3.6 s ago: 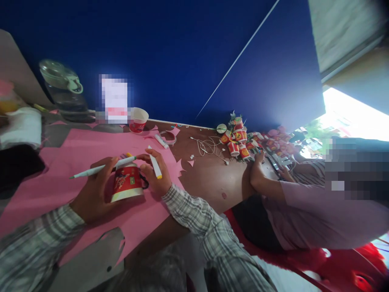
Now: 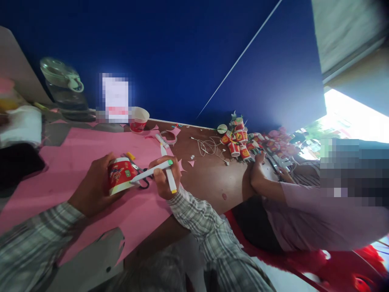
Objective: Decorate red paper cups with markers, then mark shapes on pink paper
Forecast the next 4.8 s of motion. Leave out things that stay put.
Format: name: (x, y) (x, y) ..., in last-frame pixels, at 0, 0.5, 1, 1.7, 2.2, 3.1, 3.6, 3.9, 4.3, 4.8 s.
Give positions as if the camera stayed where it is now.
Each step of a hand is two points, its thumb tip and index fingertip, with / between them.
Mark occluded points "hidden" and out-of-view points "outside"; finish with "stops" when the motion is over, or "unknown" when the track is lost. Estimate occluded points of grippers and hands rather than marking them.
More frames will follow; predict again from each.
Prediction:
red paper cup: (122, 176) (122, 176) (122, 176) (123, 177) (124, 178) (128, 181) (127, 186) (128, 189) (122, 180) (122, 180)
white marker with green end: (152, 171) (150, 172) (152, 171) (149, 174) (161, 153) (142, 157) (140, 158) (126, 169) (105, 164) (107, 164)
white marker with yellow end: (168, 170) (167, 171) (169, 170) (167, 171) (176, 162) (156, 168) (158, 166) (151, 171) (168, 163) (155, 174)
right hand: (155, 170)/(157, 164) (155, 170)/(156, 164) (155, 170)/(157, 164) (153, 173)/(154, 165) (168, 155)/(169, 153) (148, 165)/(148, 160) (149, 163)/(150, 159) (138, 173)/(138, 166) (160, 161)/(159, 153) (145, 175)/(142, 172)

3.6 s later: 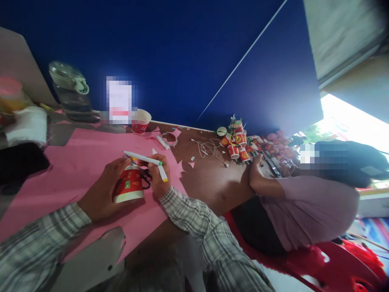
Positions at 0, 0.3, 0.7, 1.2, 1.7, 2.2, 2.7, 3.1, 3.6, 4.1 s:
red paper cup: (129, 185) (131, 187) (125, 178) stops
white marker with green end: (143, 158) (129, 168) (109, 163) stops
white marker with yellow end: (160, 166) (153, 171) (169, 163) (157, 174) (156, 176) stops
right hand: (151, 162)/(152, 159) (141, 172)/(140, 166) (162, 161)/(161, 153) (148, 174)/(144, 171) (145, 176)/(140, 178) stops

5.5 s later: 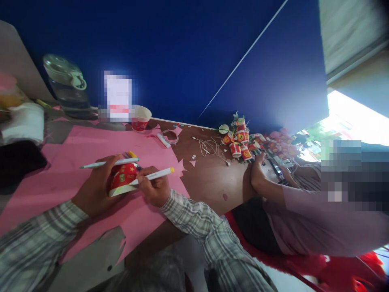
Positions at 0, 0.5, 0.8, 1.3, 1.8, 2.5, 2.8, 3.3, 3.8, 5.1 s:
white marker with yellow end: (153, 176) (154, 175) (153, 176) (154, 172) (155, 172) (155, 173) (156, 170) (153, 172) (156, 170) (157, 169)
right hand: (141, 176)/(137, 178) (142, 176)/(139, 178) (142, 177)/(139, 181) (143, 173)/(139, 175) (143, 173)/(141, 176) (143, 175)/(141, 179) (145, 170)/(142, 174) (143, 172)/(140, 174) (145, 169)/(142, 173) (147, 167)/(143, 170)

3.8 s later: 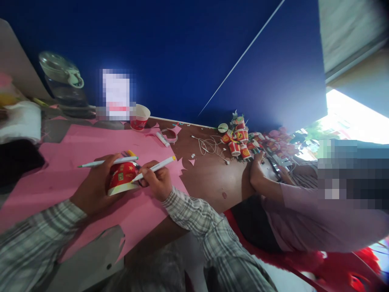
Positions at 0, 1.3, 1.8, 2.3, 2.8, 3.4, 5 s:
red paper cup: (123, 178) (124, 178) (123, 178) (123, 179) (125, 180) (128, 188) (129, 187)
white marker with green end: (108, 162) (108, 163) (107, 163) (107, 163) (107, 162) (115, 168) (144, 154)
white marker with yellow end: (154, 169) (155, 168) (160, 167) (157, 166) (156, 165) (154, 168) (175, 166)
left hand: (133, 190)/(130, 159) (134, 190)/(130, 158) (130, 190)/(122, 153) (130, 194)/(120, 154) (131, 200)/(121, 155) (130, 205)/(126, 161) (132, 204)/(133, 164)
right hand: (143, 169)/(141, 172) (146, 166)/(142, 169) (151, 163)/(150, 153) (147, 165)/(148, 153) (145, 166)/(147, 152) (140, 168)/(137, 161) (164, 154)/(161, 151)

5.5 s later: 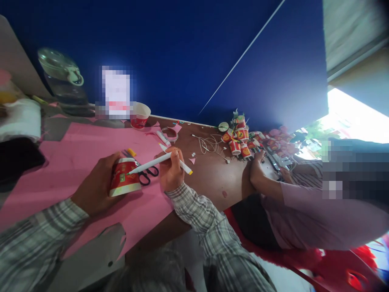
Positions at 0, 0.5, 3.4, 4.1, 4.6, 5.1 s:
red paper cup: (125, 177) (123, 175) (125, 176) (129, 188) (124, 174) (124, 176)
white marker with green end: (150, 164) (151, 168) (147, 152) (113, 163) (93, 157) (94, 159)
white marker with yellow end: (177, 161) (176, 160) (176, 155) (154, 170) (153, 163) (146, 168)
left hand: (136, 192)/(133, 162) (134, 189)/(128, 161) (132, 192)/(122, 152) (132, 204)/(126, 156) (123, 194)/(111, 151) (124, 197)/(109, 152)
right hand: (175, 151)/(168, 153) (170, 152)/(165, 155) (171, 148)/(167, 148) (137, 172)/(135, 165) (140, 170)/(140, 151) (129, 191)/(134, 155)

